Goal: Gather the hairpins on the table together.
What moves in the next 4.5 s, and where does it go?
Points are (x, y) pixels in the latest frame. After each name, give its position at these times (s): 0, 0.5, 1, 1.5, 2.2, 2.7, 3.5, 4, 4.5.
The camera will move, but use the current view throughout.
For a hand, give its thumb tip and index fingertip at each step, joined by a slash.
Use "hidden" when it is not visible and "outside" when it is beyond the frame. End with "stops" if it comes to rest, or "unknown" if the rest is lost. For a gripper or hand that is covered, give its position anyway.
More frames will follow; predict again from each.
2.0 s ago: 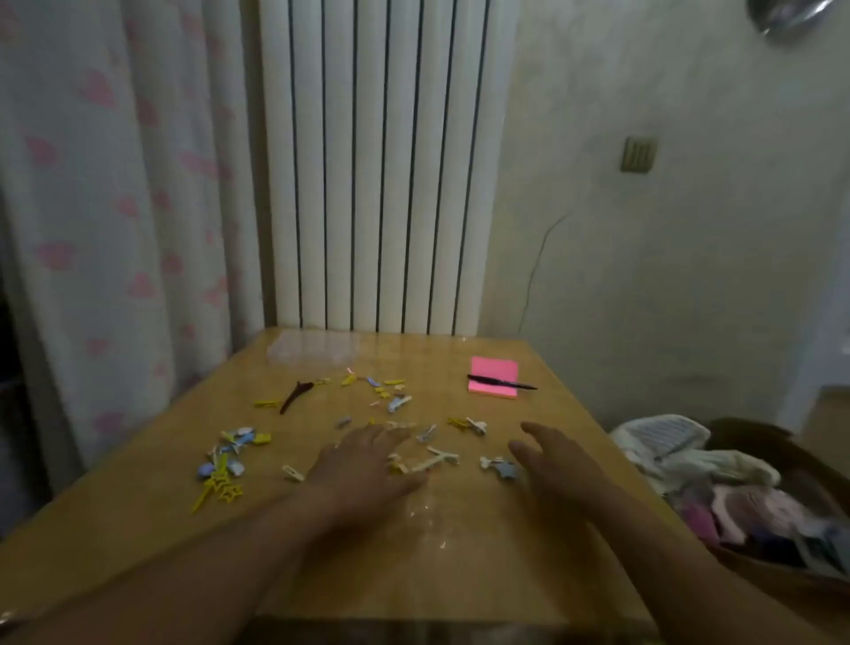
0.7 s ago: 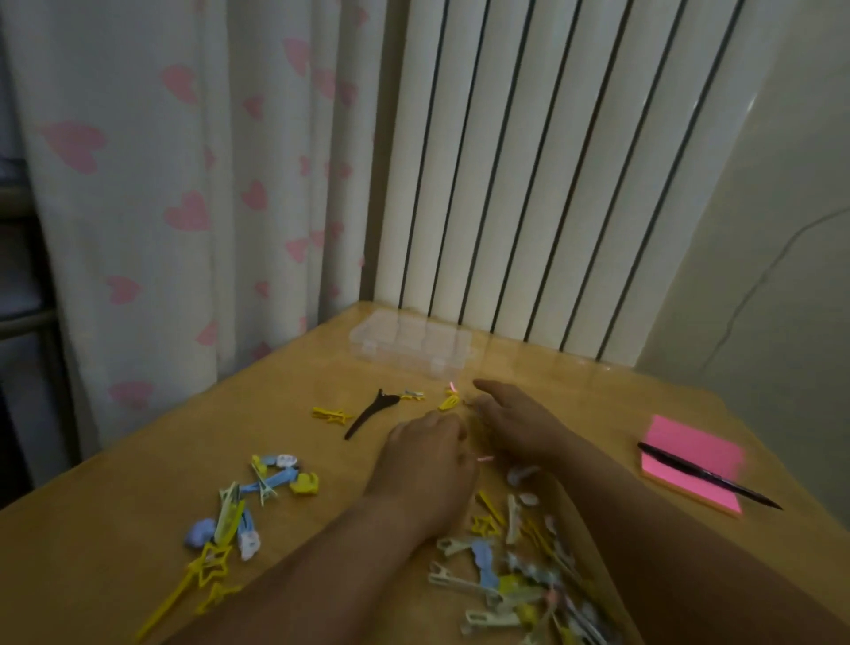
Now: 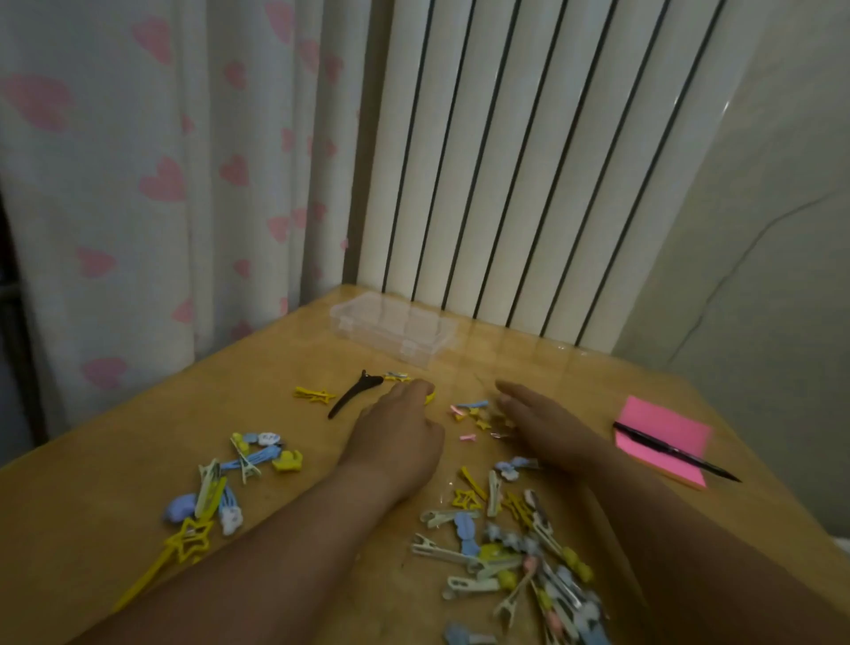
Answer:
pile of colorful hairpins: (505, 539) (498, 533) (477, 513) (476, 516) (513, 543) (504, 581) (537, 629) (554, 639) (413, 571)
left hand: (430, 419)/(432, 385) (404, 394)/(409, 376) (382, 377)/(380, 348) (375, 387)/(375, 376) (463, 416)/(484, 421) (474, 465)/(488, 464) (345, 371)/(372, 390) (279, 442)/(288, 445) (347, 452)/(371, 440)
right hand: (502, 396)/(494, 383) (456, 393)/(443, 378) (402, 374)/(393, 354) (396, 394)/(375, 388) (519, 423)/(494, 422) (513, 491)/(486, 481) (290, 592)/(335, 499) (357, 572)/(385, 537) (515, 485)/(516, 472)

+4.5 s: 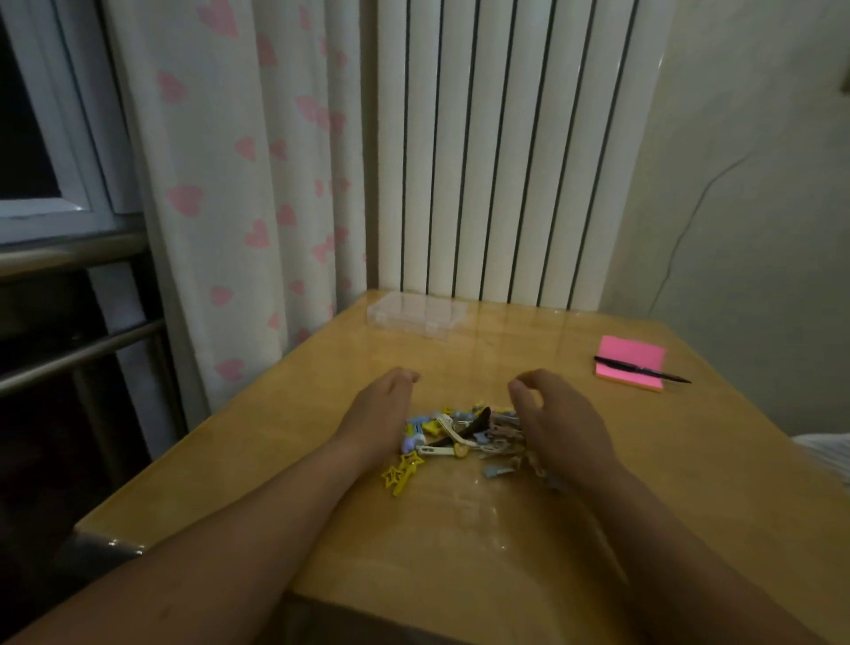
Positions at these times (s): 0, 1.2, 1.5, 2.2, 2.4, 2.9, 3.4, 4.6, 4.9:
pile of colorful hairpins: (458, 439) (492, 448) (483, 452) (486, 443) (489, 440) (479, 443) (482, 459) stops
left hand: (406, 385)/(419, 381) (482, 389)/(489, 403) (478, 408)/(476, 409) (472, 386)/(481, 410) (471, 370)/(467, 375) (453, 636)/(458, 626) (494, 386)/(492, 396) (480, 375)/(490, 391) (464, 424)/(470, 401)
right hand: (513, 385)/(515, 384) (517, 397)/(502, 402) (505, 417)/(495, 418) (507, 400)/(503, 419) (507, 399)/(500, 409) (503, 407)/(503, 425) (501, 401)/(505, 411) (458, 436)/(476, 388) (447, 520)/(468, 421)

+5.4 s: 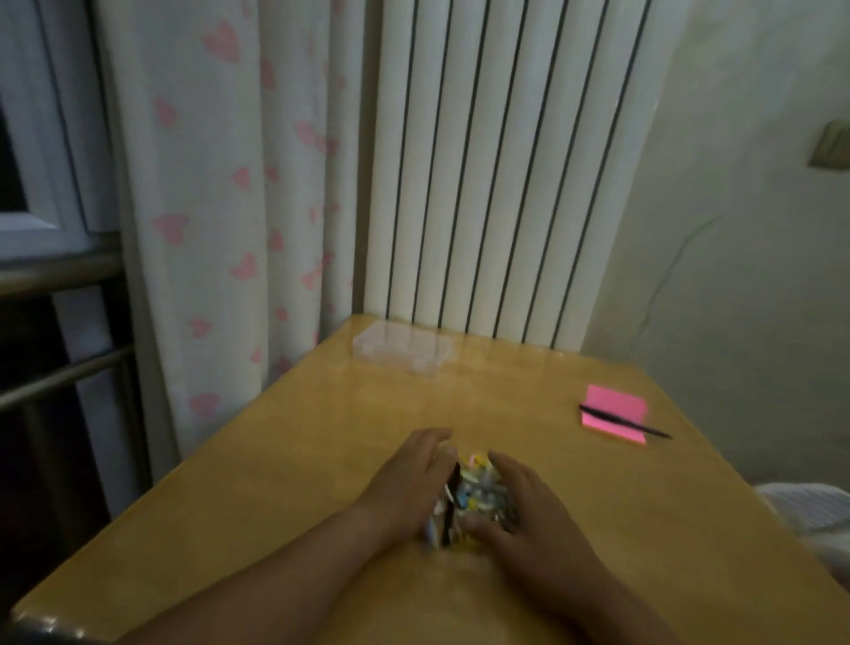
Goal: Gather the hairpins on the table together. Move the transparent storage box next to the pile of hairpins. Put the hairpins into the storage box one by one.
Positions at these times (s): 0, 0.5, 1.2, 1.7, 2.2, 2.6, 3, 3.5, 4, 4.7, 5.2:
transparent plastic storage box: (404, 347) (404, 347) (504, 404) (533, 431) (515, 429) (511, 433) (514, 431) (508, 427) stops
hairpin with white ornament: hidden hidden hidden hidden hidden hidden hidden (523, 488) (526, 470) (467, 408) (464, 415)
left hand: (453, 447)/(451, 431) (380, 359)/(373, 346) (466, 400)/(451, 413) (537, 461)/(510, 401) (494, 338)/(470, 345) (464, 377)/(453, 393) (475, 424)/(468, 408) (464, 425)/(469, 427) (459, 421)/(467, 413) (460, 422)/(455, 401) (459, 422)/(466, 405)
right hand: (467, 514)/(488, 451) (445, 378)/(456, 364) (534, 433)/(544, 409) (549, 460)/(579, 413) (547, 464)/(576, 421) (558, 448)/(562, 446) (557, 443)/(560, 441) (520, 488)/(530, 494) (539, 474)/(525, 478) (465, 411)/(479, 416) (500, 397)/(494, 400)

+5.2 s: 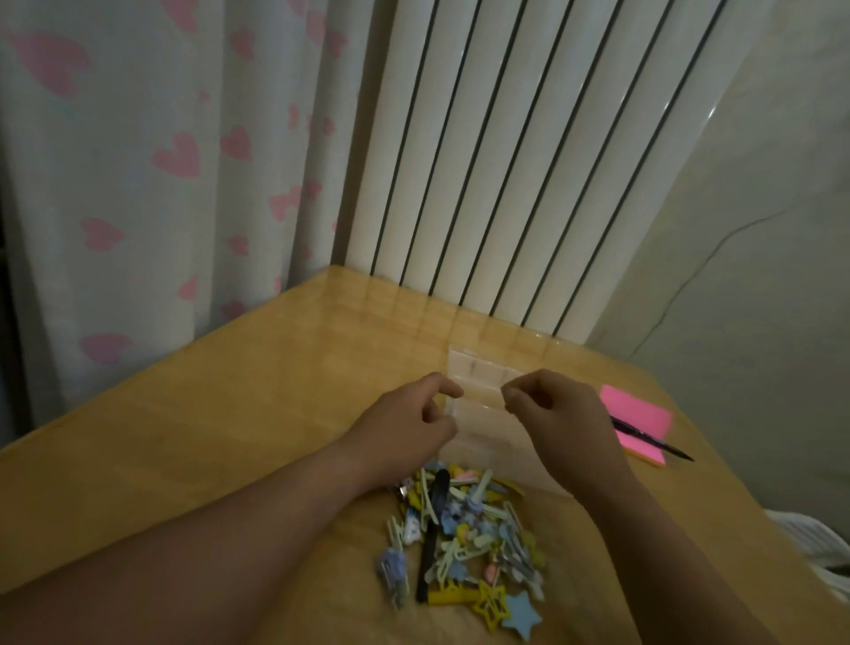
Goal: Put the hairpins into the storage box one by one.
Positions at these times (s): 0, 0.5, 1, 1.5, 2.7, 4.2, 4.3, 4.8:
small pale blue-gray hairpin: hidden (482, 490) (497, 494) (506, 494) (465, 407) (472, 412) stops
cream hairpin with yellow ornament: (526, 536) (526, 536) (526, 536) (526, 536) (526, 536) (541, 462) (532, 417) (462, 395)
right hand: (511, 390)/(503, 392) (498, 491)/(477, 480) (499, 495)/(497, 490) (508, 501)/(500, 490) (475, 401)/(485, 406) (544, 447)/(543, 465) (540, 403)/(536, 420) (460, 388)/(479, 402)

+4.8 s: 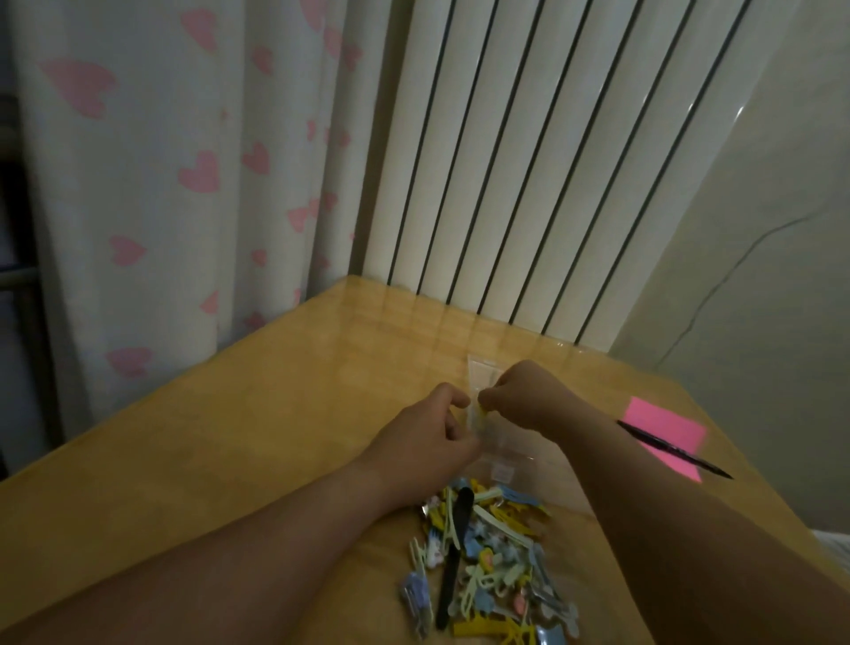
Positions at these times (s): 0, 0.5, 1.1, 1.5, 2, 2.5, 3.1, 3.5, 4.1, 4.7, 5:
cream hairpin with pink ornament: hidden (503, 529) (496, 523) (501, 513) (547, 398) (513, 417) (507, 428) stops
pale green hairpin: hidden hidden hidden hidden (488, 493) (488, 493) (488, 493) (497, 491) (549, 393) (524, 427) (516, 431)
left hand: (476, 433)/(473, 399) (473, 432)/(488, 437) (469, 432)/(488, 440) (470, 431)/(488, 440) (473, 430)/(488, 441) (473, 433)/(488, 440) (472, 430)/(487, 434) (469, 430)/(483, 418) stops
right hand: (481, 400)/(501, 415) (530, 432)/(532, 450) (510, 522)/(496, 514) (515, 514)/(500, 503) (551, 400)/(546, 408) (520, 416)/(529, 417) (535, 388)/(537, 401) (490, 495)/(468, 476) (553, 408)/(549, 412) (529, 432)/(543, 434) (542, 398)/(540, 406)

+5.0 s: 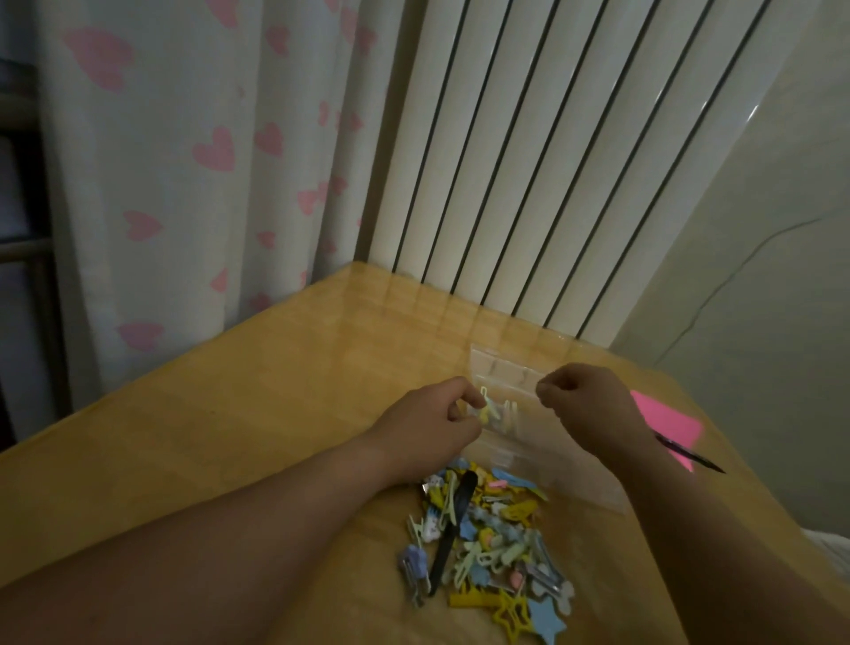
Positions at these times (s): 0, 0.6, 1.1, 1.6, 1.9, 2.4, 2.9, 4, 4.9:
light blue hairpin: (514, 480) (510, 475) (538, 430) (563, 388) (524, 400) (515, 416) stops
yellow snap hairpin: hidden hidden hidden (539, 507) (539, 507) (539, 507) (537, 502) (552, 390) (537, 430)
right hand: (543, 387)/(541, 395) (526, 475)/(513, 471) (530, 489)/(534, 494) (570, 399)/(566, 405) (532, 414)/(544, 422) (570, 402)/(569, 412) (549, 499)/(539, 493) (559, 394)/(557, 403) (519, 472)/(520, 477)

